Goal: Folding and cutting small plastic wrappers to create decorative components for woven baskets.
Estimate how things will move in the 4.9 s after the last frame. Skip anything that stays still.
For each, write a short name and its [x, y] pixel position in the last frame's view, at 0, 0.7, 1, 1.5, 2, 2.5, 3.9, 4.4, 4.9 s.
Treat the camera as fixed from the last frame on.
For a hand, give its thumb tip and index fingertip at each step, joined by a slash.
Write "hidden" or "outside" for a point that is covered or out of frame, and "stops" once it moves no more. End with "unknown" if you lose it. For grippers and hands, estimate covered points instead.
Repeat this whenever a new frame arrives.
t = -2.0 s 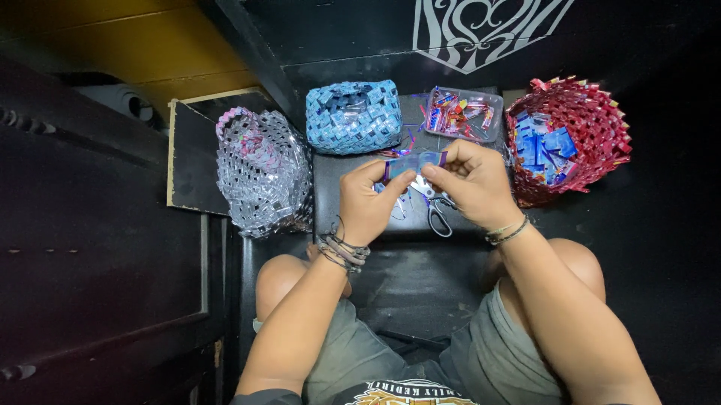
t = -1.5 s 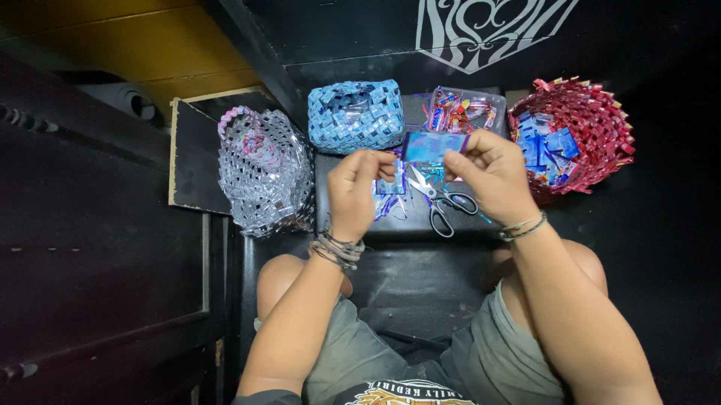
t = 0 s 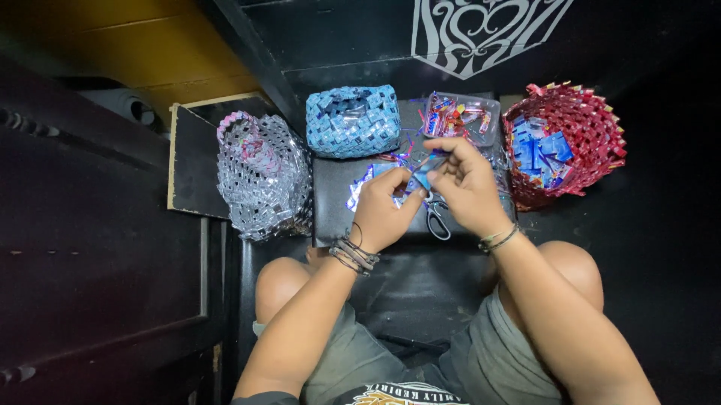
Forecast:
blue plastic detergent wrapper: [426, 171] [420, 164] [418, 167] [394, 157] [387, 153] [372, 140] [388, 154] stops
black-handled scissors: [434, 210] [434, 210] [434, 210] [434, 210] [421, 205] [422, 188] [405, 206] [412, 206] [415, 207]
left hand: [419, 193]/[417, 190] [398, 171]/[397, 185] [401, 175]/[396, 191] [372, 158]/[370, 197] [373, 155]/[362, 195] [370, 149]/[368, 178] [377, 163]/[381, 194] stops
right hand: [434, 176]/[431, 146] [432, 162]/[430, 174] [432, 156]/[428, 165] [441, 212]/[451, 201] [444, 224]/[451, 202] [437, 199]/[458, 174] [437, 227]/[425, 196] stops

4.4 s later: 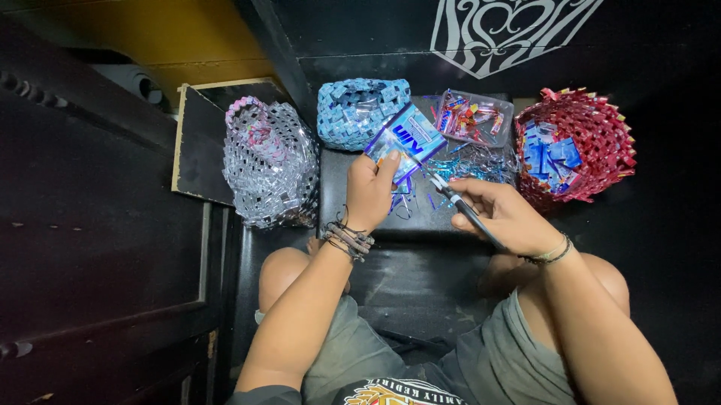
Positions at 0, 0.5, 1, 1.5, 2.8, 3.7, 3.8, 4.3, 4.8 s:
blue plastic detergent wrapper: [406, 142] [406, 143] [412, 147] [417, 150] [419, 163] [401, 157] [398, 152] [386, 137] [416, 144]
black-handled scissors: [451, 195] [451, 196] [449, 193] [449, 193] [446, 196] [454, 173] [453, 165] [452, 185] [458, 202]
blue wrapper piece with Klin logo: hidden hidden hidden hidden hidden [430, 169] [420, 184] stops
left hand: [392, 152]/[395, 184] [394, 153]/[393, 185] [402, 155]/[401, 189] [407, 157]/[406, 190] [395, 149]/[403, 165] [385, 140]/[393, 151] [375, 136]/[387, 143] [381, 141]/[381, 140] [409, 148]/[407, 143]
right hand: [453, 220]/[442, 190] [453, 220]/[445, 190] [451, 219]/[443, 188] [449, 217]/[444, 187] [445, 224]/[442, 190] [450, 193]/[456, 174] [444, 184]/[461, 169] [451, 210]/[467, 180] [448, 140]/[442, 114]

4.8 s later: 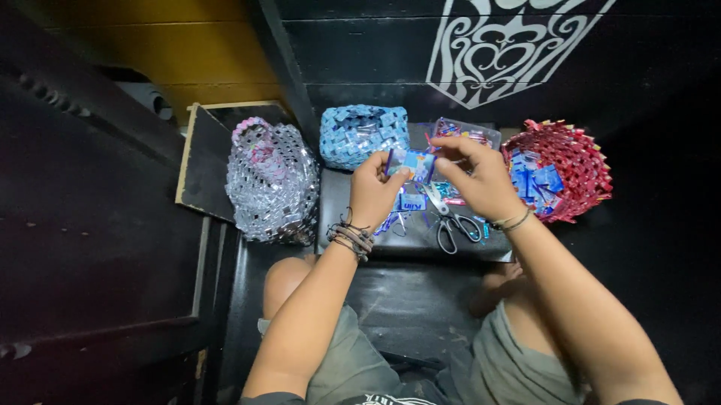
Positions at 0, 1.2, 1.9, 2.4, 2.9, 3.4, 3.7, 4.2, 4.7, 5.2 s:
blue plastic detergent wrapper: [410, 166] [430, 163] [429, 163] [438, 168] [437, 166] [426, 172] [429, 165] [435, 166] [405, 174] [385, 157]
left hand: [403, 170]/[401, 166] [418, 172]/[421, 172] [413, 171]/[417, 167] [427, 179]/[429, 170] [418, 173]/[423, 166] [407, 171]/[415, 173] [407, 167]/[406, 165] [423, 175]/[426, 171] [402, 164]/[419, 154] [388, 156]/[401, 155]
right hand: [439, 163]/[433, 140] [441, 169]/[441, 154] [442, 171]/[445, 152] [445, 166]/[448, 159] [454, 159]/[442, 163] [423, 181]/[420, 182] [431, 175]/[427, 184] [441, 173]/[439, 189] [415, 197]/[405, 192] [455, 218]/[462, 207]

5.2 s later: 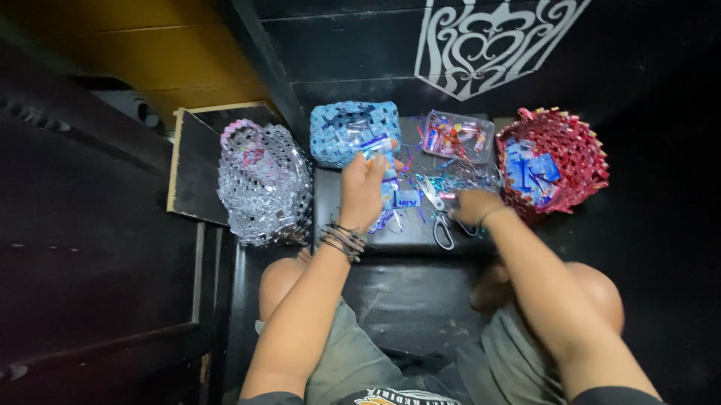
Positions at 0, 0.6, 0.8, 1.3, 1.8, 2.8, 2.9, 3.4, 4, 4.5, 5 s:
blue plastic detergent wrapper: [379, 154] [390, 161] [394, 163] [404, 182] [415, 188] stops
black-handled scissors: [440, 214] [425, 207] [426, 190] hidden hidden [468, 169] [467, 172] [462, 181] [466, 186] [464, 190] [462, 193]
left hand: [381, 153]/[395, 151] [396, 167]/[410, 159] [399, 171]/[413, 166] [398, 194]/[407, 204] [407, 204]/[404, 219] stops
right hand: [453, 213]/[460, 201] [450, 231]/[460, 209] [456, 210]/[472, 190] [471, 224]/[458, 191] [468, 231]/[455, 193] [464, 230]/[453, 197] [463, 231]/[452, 195] [468, 226]/[454, 196] stops

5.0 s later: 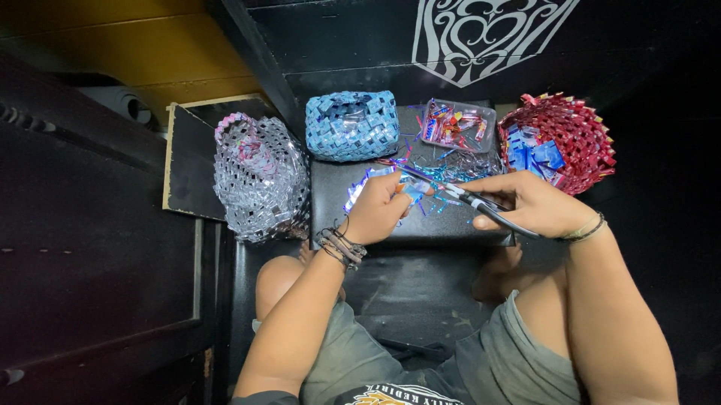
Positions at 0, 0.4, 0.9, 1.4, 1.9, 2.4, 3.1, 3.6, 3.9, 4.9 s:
blue plastic detergent wrapper: [413, 185] [414, 184] [414, 186] [417, 188] [417, 185] [406, 173] [391, 162] [412, 165] [441, 157] [411, 156]
black-handled scissors: [463, 196] [462, 196] [457, 196] [454, 195] [466, 180] [445, 197] [431, 201] [438, 211] stops
left hand: [407, 198]/[402, 214] [406, 200]/[402, 213] [408, 199]/[403, 214] [411, 202]/[406, 217] [412, 200]/[406, 214] [409, 186]/[416, 190] [405, 185]/[411, 150] [433, 211]/[428, 158] [412, 186]/[426, 163] [412, 172]/[412, 182]
right hand: [475, 226]/[462, 188] [474, 226]/[460, 190] [469, 227]/[457, 191] [466, 225]/[453, 191] [470, 205]/[462, 176] [450, 211]/[455, 184] [435, 211]/[442, 185] [427, 178]/[420, 159] [462, 159]/[453, 166] [417, 176]/[411, 174]

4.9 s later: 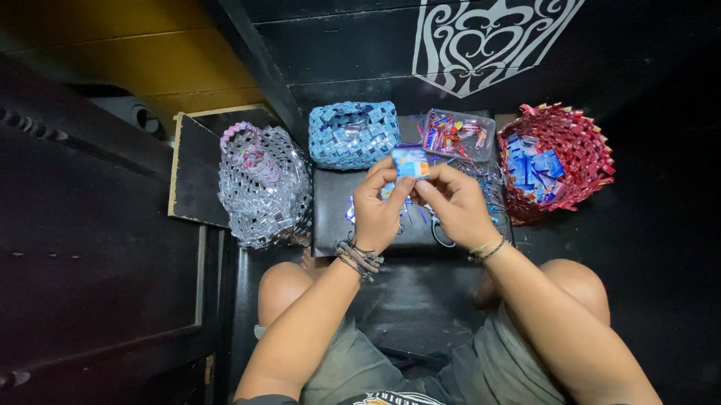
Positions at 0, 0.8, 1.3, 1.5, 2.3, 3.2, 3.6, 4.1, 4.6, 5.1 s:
blue plastic detergent wrapper: [410, 164] [384, 167] [382, 167] [384, 166] [397, 183] [402, 184] stops
black-handled scissors: [439, 228] [439, 228] [427, 206] [426, 208] [445, 199] [441, 195] [448, 193] stops
left hand: [411, 180]/[411, 190] [391, 168]/[403, 161] [388, 171]/[400, 166] [388, 172]/[399, 169] [404, 179]/[408, 201] [412, 184]/[413, 206] stops
right hand: [416, 183]/[410, 181] [434, 184]/[429, 178] [446, 219]/[448, 201] [446, 225]/[449, 201] [463, 229]/[451, 188] [456, 228]/[446, 189] stops

